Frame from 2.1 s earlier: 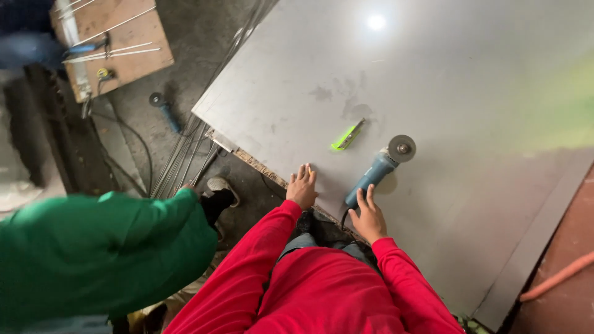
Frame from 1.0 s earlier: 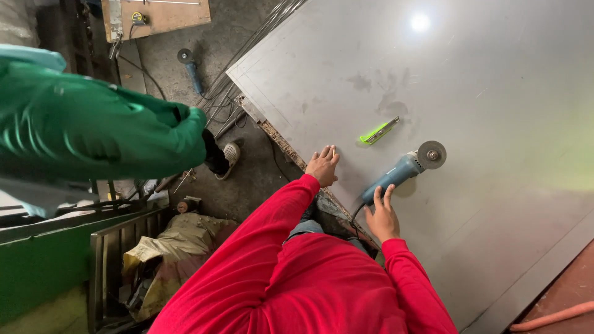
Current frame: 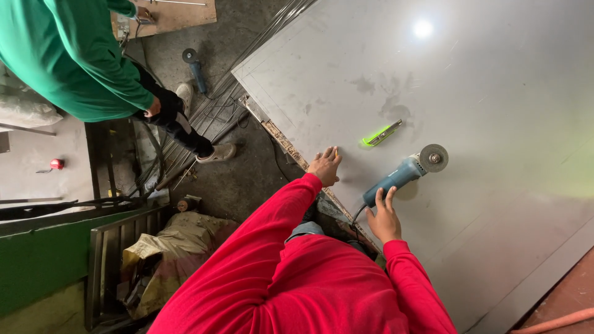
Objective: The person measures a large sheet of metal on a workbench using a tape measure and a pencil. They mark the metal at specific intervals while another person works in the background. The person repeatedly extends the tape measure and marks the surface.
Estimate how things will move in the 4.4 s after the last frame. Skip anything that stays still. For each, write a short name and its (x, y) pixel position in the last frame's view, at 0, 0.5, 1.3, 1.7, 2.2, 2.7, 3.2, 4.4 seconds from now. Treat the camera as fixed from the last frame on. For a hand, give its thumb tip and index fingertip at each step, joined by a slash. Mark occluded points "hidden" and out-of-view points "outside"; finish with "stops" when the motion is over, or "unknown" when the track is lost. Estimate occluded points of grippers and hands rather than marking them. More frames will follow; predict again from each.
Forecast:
yellow and black tape measure: (144, 17) (144, 17) (144, 17) (318, 112) (439, 184) (455, 288) (418, 254) (393, 228)
orange pencil: hidden hidden (302, 129) (340, 162) (394, 208) (453, 259) (416, 243) (397, 219)
left hand: (339, 180)/(340, 157) (322, 137)/(319, 138) (313, 124)/(305, 126) (329, 122)/(309, 102) (449, 199)/(446, 177) (464, 277)/(466, 255) (418, 266)/(427, 243) (381, 238)/(402, 225)
right hand: (367, 210)/(380, 189) (367, 209)/(380, 187) (368, 211)/(383, 187) (382, 232)/(390, 220) (428, 251)/(444, 246) (440, 282)/(451, 273) (434, 280)/(452, 276) (419, 286)/(437, 273)

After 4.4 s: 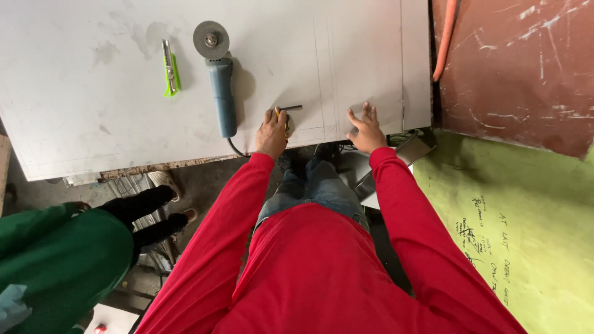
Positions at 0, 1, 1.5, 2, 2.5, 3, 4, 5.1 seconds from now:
yellow and black tape measure: (283, 122) (289, 123) (298, 125) (311, 123) (315, 126) (338, 127) (391, 124) (300, 128)
orange pencil: (278, 113) (278, 120) (287, 122) (301, 119) (303, 118) (327, 117) (381, 114) (296, 120)
left hand: (287, 139)/(283, 113) (300, 130)/(284, 115) (308, 133)/(291, 117) (320, 133)/(306, 114) (321, 134)/(310, 116) (344, 136)/(335, 115) (397, 141)/(391, 121) (304, 134)/(303, 129)
right hand: (347, 135)/(349, 109) (375, 112)/(394, 102) (385, 107)/(406, 102) (371, 108)/(385, 102) (390, 123)/(410, 121) (400, 117)/(401, 121) (398, 123)/(397, 115) (397, 107)/(398, 106)

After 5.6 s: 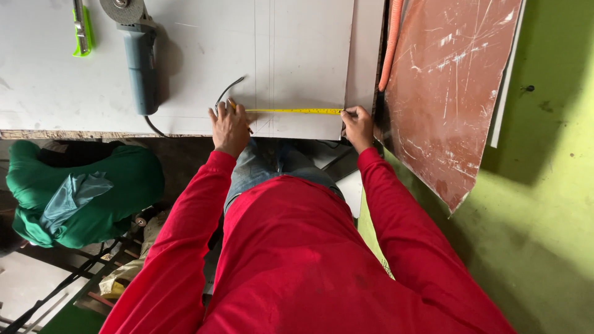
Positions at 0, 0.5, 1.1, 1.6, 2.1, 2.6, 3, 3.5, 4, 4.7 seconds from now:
orange pencil: (233, 106) (332, 140) (334, 123) (336, 122) (328, 125) (321, 127) (323, 126) (328, 122) stops
left hand: (242, 125)/(239, 114) (337, 143)/(336, 137) (339, 137)/(341, 120) (338, 137)/(341, 119) (330, 133)/(337, 129) (323, 144)/(328, 129) (329, 143)/(330, 127) (334, 139)/(333, 121) stops

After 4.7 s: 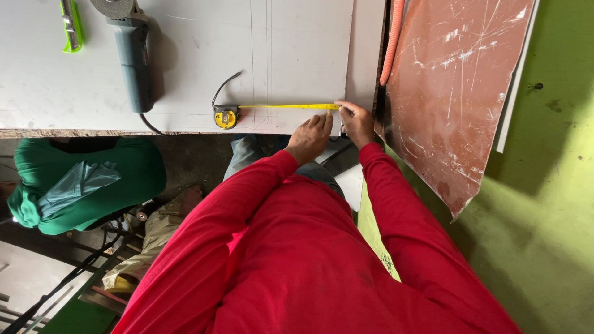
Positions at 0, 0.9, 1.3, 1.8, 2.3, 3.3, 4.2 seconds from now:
orange pencil: (328, 116) (327, 140) (279, 143) (227, 100) (226, 99) (329, 113) (329, 112)
left hand: (329, 130)/(331, 114) (327, 145)/(325, 146) (285, 146)/(291, 136) (239, 127)/(234, 104) (239, 126)/(232, 101) (325, 124)/(324, 122) (322, 123)/(326, 117)

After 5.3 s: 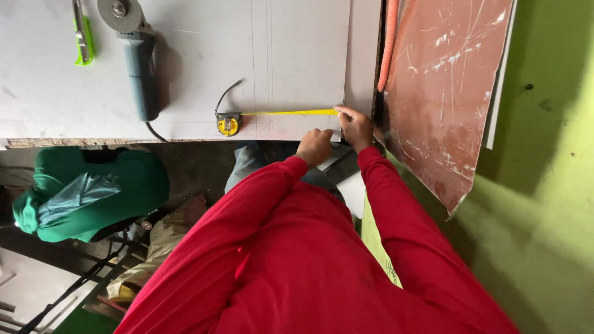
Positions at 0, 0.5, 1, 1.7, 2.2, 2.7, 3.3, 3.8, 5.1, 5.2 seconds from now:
orange pencil: hidden hidden (280, 100) (247, 114) (287, 117) (325, 119) (324, 117) hidden (228, 107) (227, 107)
left hand: (323, 143)/(328, 140) (325, 128)/(329, 121) (277, 110)/(278, 103) (253, 116)/(239, 121) (326, 134)/(323, 126) (329, 133)/(329, 124) (326, 130)/(328, 124) (297, 137)/(300, 135) (241, 133)/(235, 113) (241, 133)/(235, 112)

